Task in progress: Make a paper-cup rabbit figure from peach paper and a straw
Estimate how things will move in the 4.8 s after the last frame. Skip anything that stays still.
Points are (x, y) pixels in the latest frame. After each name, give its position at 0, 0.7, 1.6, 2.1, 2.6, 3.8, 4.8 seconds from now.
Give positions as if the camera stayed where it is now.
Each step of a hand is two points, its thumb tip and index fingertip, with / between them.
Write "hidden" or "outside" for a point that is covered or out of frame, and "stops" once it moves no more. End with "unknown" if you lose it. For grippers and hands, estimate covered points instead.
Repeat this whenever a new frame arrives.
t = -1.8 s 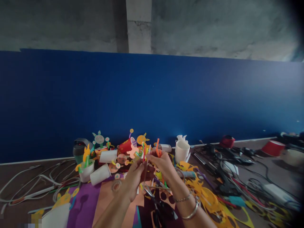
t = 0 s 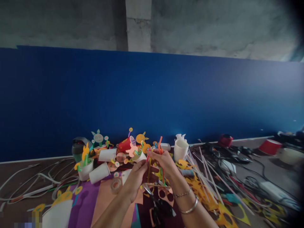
bunch of red and yellow straws: (149, 166) (149, 166) (149, 167) (148, 166) (140, 164) (146, 165) (146, 164)
bunch of orange and green straws: (161, 155) (160, 156) (160, 155) (160, 155) (157, 179) stops
left hand: (152, 162)/(153, 163) (151, 162)/(153, 162) (152, 164)/(155, 164) (152, 162)/(155, 163) (145, 159)/(146, 160) (150, 162)/(153, 165) (150, 161)/(151, 167)
right hand: (148, 152)/(151, 158) (145, 156)/(145, 149) (146, 154)/(149, 158) (147, 154)/(150, 158) (150, 154)/(153, 163) (147, 154)/(145, 155) (147, 152)/(146, 157)

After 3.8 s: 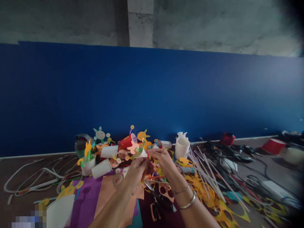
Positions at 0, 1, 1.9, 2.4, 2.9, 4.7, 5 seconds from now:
bunch of red and yellow straws: (147, 162) (147, 161) (148, 162) (148, 161) (144, 155) (124, 145) (123, 144)
roll of clear tape: (118, 181) (118, 181) (118, 181) (118, 181) (118, 181) hidden (123, 172)
left hand: (152, 159)/(154, 162) (152, 158)/(152, 164) (155, 163)/(154, 165) (151, 158)/(150, 164) (147, 156)/(148, 160) (128, 147)/(130, 150) (126, 147)/(129, 149)

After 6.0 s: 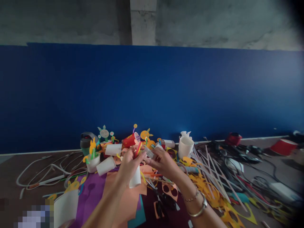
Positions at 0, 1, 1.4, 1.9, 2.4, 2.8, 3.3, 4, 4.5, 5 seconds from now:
bunch of red and yellow straws: (138, 150) (144, 157) (143, 157) (142, 155) (142, 155) (142, 156) (142, 155) (140, 155) (141, 156) (139, 160)
roll of clear tape: (149, 153) (152, 158) (153, 155) (150, 152) (150, 155) (151, 154) (150, 155) (149, 154) (151, 155) (148, 160)
left hand: (147, 151)/(144, 149) (151, 159)/(149, 161) (149, 160)/(150, 160) (148, 156)/(146, 160) (148, 155)/(144, 160) (148, 158)/(145, 162) (148, 156)/(145, 162) (147, 156)/(145, 162) (147, 158)/(144, 163) (145, 163)/(141, 171)
right hand: (146, 160)/(151, 161) (150, 161)/(147, 156) (150, 158)/(145, 154) (150, 154)/(150, 152) (153, 158)/(145, 150) (150, 154)/(148, 151) (150, 157)/(147, 149) (149, 157)/(148, 153) (148, 158)/(146, 156) (149, 165)/(148, 163)

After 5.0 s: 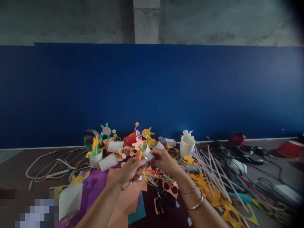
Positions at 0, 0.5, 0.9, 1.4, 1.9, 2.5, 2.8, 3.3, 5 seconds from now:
left hand: (146, 160)/(141, 168) (145, 162)/(141, 166) (145, 163)/(140, 166) (145, 161)/(140, 168) (144, 167)/(138, 168) stops

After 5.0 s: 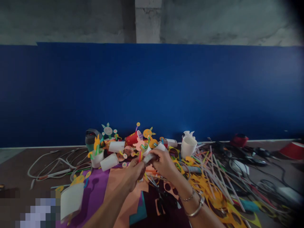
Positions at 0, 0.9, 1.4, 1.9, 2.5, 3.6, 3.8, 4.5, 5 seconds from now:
bunch of red and yellow straws: (141, 158) (142, 157) (138, 158) (136, 155) (138, 157) (144, 166) (147, 171) (146, 161) (147, 159)
roll of clear tape: (149, 158) (152, 158) (153, 162) (147, 158) (150, 155) (156, 151) (157, 153) (158, 154) (157, 156)
left hand: (146, 165)/(143, 165) (147, 163)/(142, 166) (148, 159)/(148, 160) (143, 154)/(142, 160) (146, 156)/(144, 161) (150, 161)/(154, 162) (155, 168)/(157, 169) (150, 161)/(152, 164) (149, 159)/(150, 166)
right hand: (154, 161)/(147, 156) (152, 159)/(148, 154) (151, 160)/(150, 162) (150, 154)/(149, 150) (149, 158)/(147, 157) (157, 148)/(156, 148) (156, 148)/(155, 149) (156, 151)/(155, 153) (153, 156)/(153, 159)

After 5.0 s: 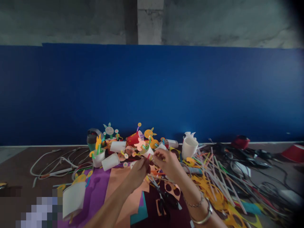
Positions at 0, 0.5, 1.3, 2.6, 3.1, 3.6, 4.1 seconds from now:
bunch of red and yellow straws: (149, 160) (148, 159) (147, 157) (145, 155) (146, 155) (144, 154) (142, 154)
roll of clear tape: (158, 156) hidden hidden (153, 159) (154, 160) (154, 159) (152, 154)
left hand: (150, 159)/(152, 166) (150, 161)/(152, 164) (148, 159)/(150, 164) (148, 155)/(149, 161) (148, 156)/(148, 161) unknown

